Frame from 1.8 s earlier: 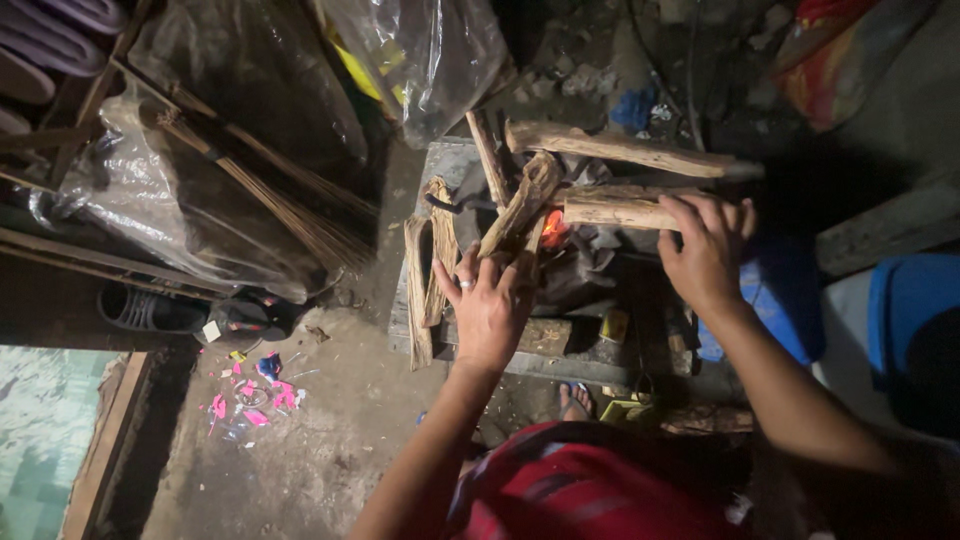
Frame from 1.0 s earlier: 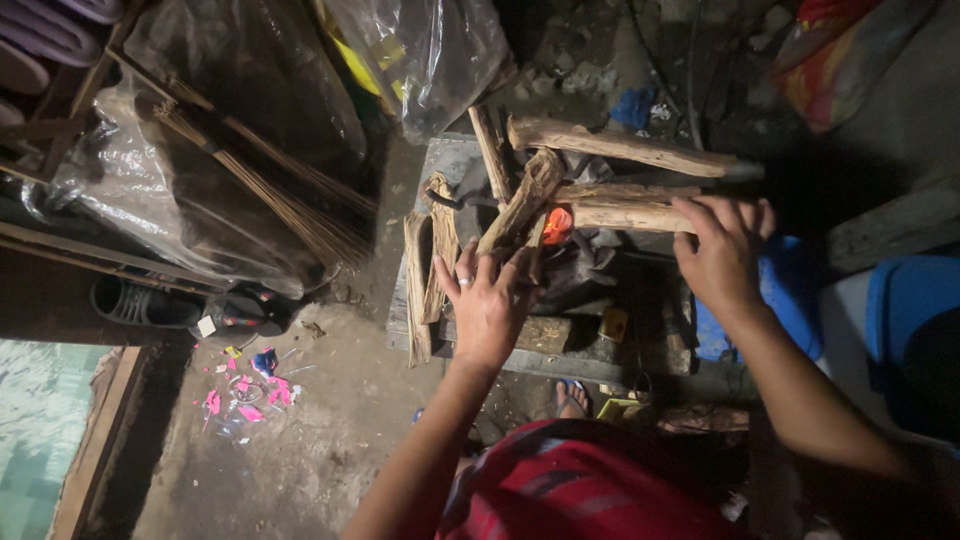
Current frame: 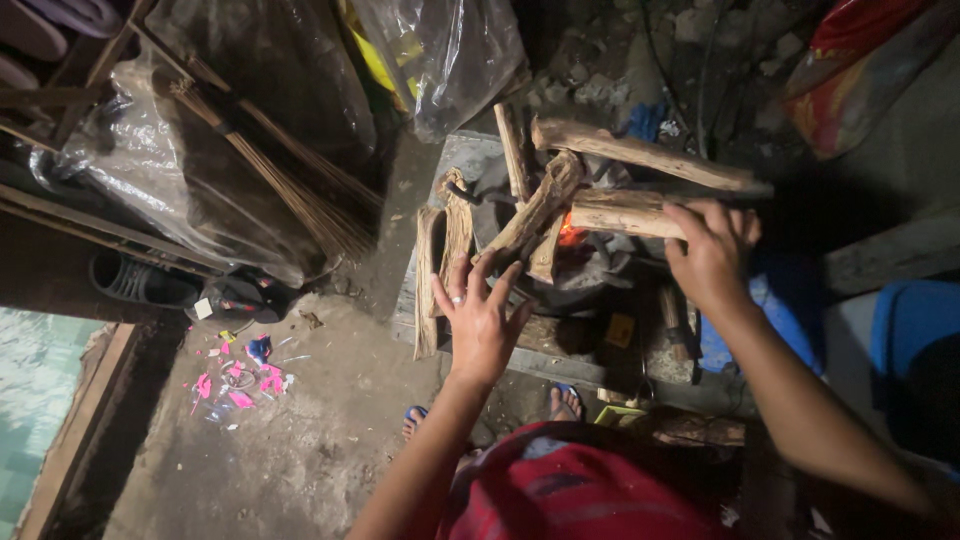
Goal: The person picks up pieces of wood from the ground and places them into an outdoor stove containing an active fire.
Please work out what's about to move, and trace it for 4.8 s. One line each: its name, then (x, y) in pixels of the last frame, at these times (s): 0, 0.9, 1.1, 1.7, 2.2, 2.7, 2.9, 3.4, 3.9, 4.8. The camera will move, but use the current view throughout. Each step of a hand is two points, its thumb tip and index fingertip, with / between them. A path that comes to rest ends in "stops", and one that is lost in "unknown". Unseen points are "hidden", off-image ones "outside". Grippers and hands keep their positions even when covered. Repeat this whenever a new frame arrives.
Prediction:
left hand: (530, 305)/(517, 263) (533, 302)/(523, 263) (532, 301)/(520, 262) (525, 306)/(514, 267) (528, 309)/(519, 269) (527, 307)/(520, 271) (524, 307)/(517, 271) (514, 301)/(507, 263) (536, 290)/(529, 262) (546, 278)/(537, 262)
right hand: (669, 242)/(668, 210) (666, 219)/(670, 183) (663, 182)/(670, 145) (632, 238)/(628, 207) (643, 237)/(637, 200) (630, 244)/(620, 214) (627, 238)/(618, 208) (627, 246)/(618, 203) (630, 238)/(622, 216) (635, 242)/(628, 209)

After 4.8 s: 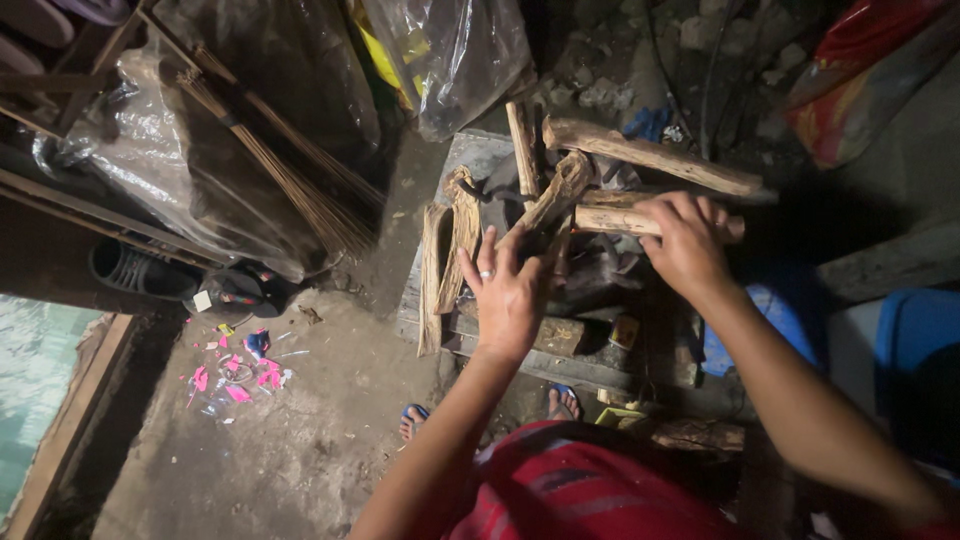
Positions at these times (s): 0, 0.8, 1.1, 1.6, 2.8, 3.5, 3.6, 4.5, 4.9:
left hand: (555, 276)/(546, 260) (529, 279)/(543, 258) (534, 278)/(544, 259) (544, 281)/(559, 242) (546, 280)/(566, 253) (539, 289)/(555, 255) (543, 291)/(554, 255) (432, 288)/(409, 270) (444, 303)/(429, 287)
right hand: (642, 244)/(637, 211) (649, 243)/(647, 209) (657, 241)/(656, 210) (667, 239)/(669, 210) (661, 244)/(658, 216) (651, 247)/(645, 210) (654, 247)/(644, 210) (665, 174)/(660, 142) (697, 170)/(696, 133)

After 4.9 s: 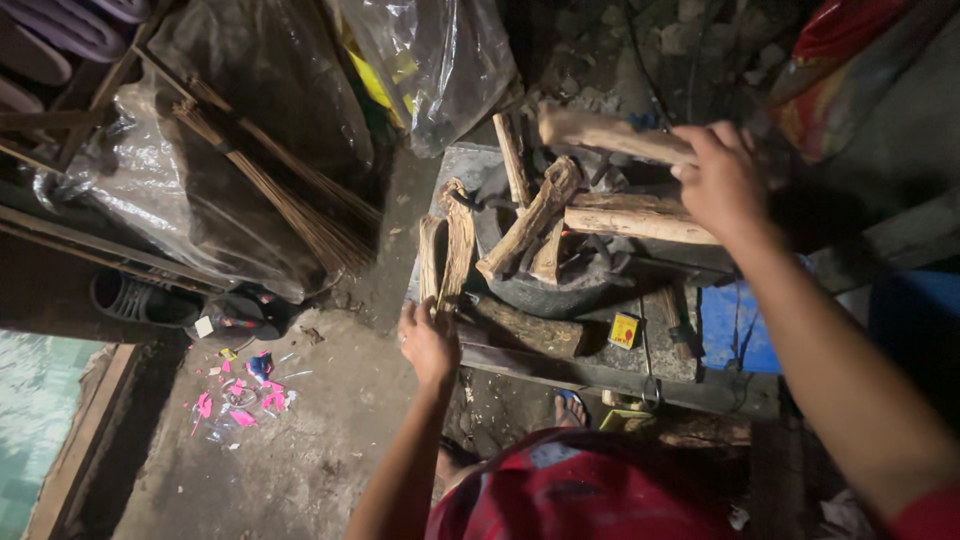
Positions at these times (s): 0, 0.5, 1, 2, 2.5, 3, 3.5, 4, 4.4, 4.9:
long slightly curved firewood piece: (645, 144) (671, 155) (647, 177) (626, 166) (631, 171) stops
left hand: (444, 313)/(429, 299) (456, 310)/(441, 292) (452, 302)/(434, 287) (475, 334)/(456, 313) (492, 319)/(477, 304) (552, 299)/(530, 274) (553, 291)/(530, 266) (545, 291)/(531, 270) (548, 286)/(536, 269) (551, 287)/(531, 269)
right hand: (682, 169)/(677, 133) (694, 197)/(698, 170) (673, 198)/(671, 167) (651, 184)/(643, 152) (652, 188)/(646, 148) (637, 240)/(637, 213) (646, 242)/(639, 217) (648, 230)/(651, 226) (652, 228)/(658, 224) (644, 233)/(642, 228)

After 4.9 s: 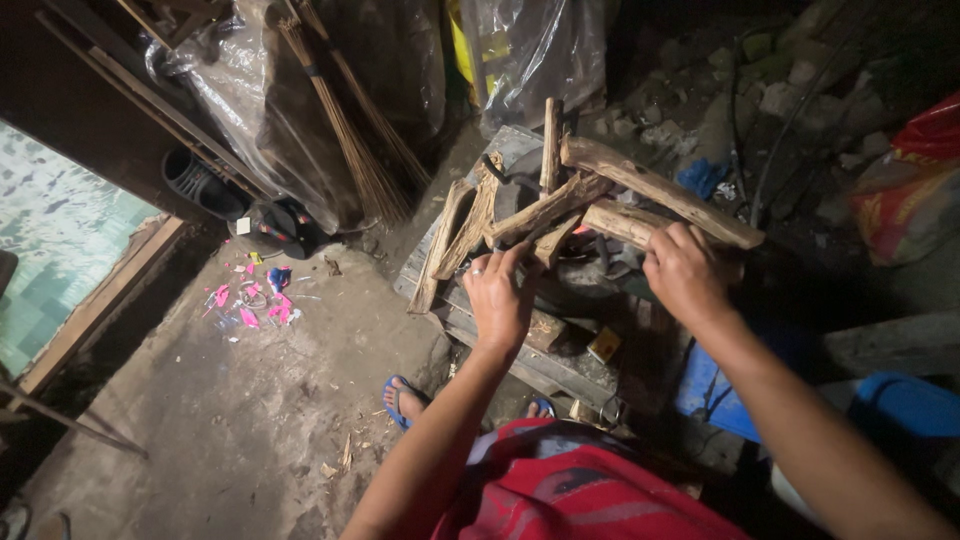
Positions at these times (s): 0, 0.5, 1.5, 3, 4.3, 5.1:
left hand: (539, 266)/(527, 244) (537, 270)/(525, 242) (532, 270)/(516, 245) (481, 269)/(472, 260) (473, 318)/(474, 316) (484, 426)/(487, 418)
right hand: (649, 251)/(649, 245) (639, 258)/(644, 231) (650, 256)/(644, 229) (644, 254)/(631, 229) (803, 364)/(809, 355) (730, 539)/(734, 521)

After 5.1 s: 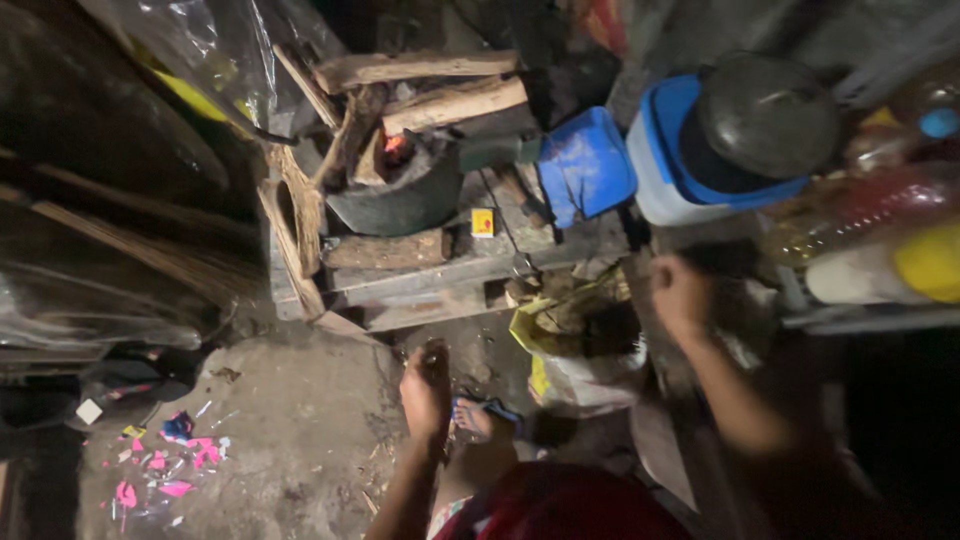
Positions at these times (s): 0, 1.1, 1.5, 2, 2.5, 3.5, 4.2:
left hand: (439, 351)/(437, 345) (477, 396)/(477, 386) (496, 415)/(479, 371) (665, 530)/outside (503, 533)/(480, 526) (555, 487)/(612, 486) unknown
right hand: (659, 285)/(652, 272) (799, 230)/(870, 178) outside outside unknown

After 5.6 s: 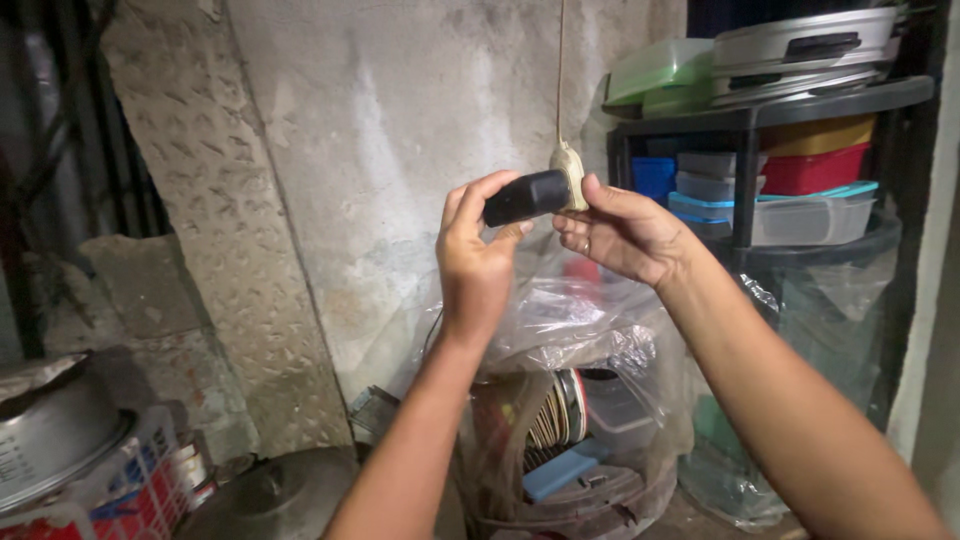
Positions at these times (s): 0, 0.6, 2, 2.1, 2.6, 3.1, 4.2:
black power adapter with cord: (526, 197) (513, 203) (300, 216) (284, 220) hidden hidden hidden
cream corded electrical socket: (569, 175) (547, 178) (292, 168) (292, 168) hidden hidden hidden
left hand: (528, 222)/(514, 174) (497, 234)/(505, 179) outside outside outside outside outside
right hand: (594, 178)/(566, 189) (571, 186)/(544, 192) (103, 190)/(81, 181) outside outside outside outside

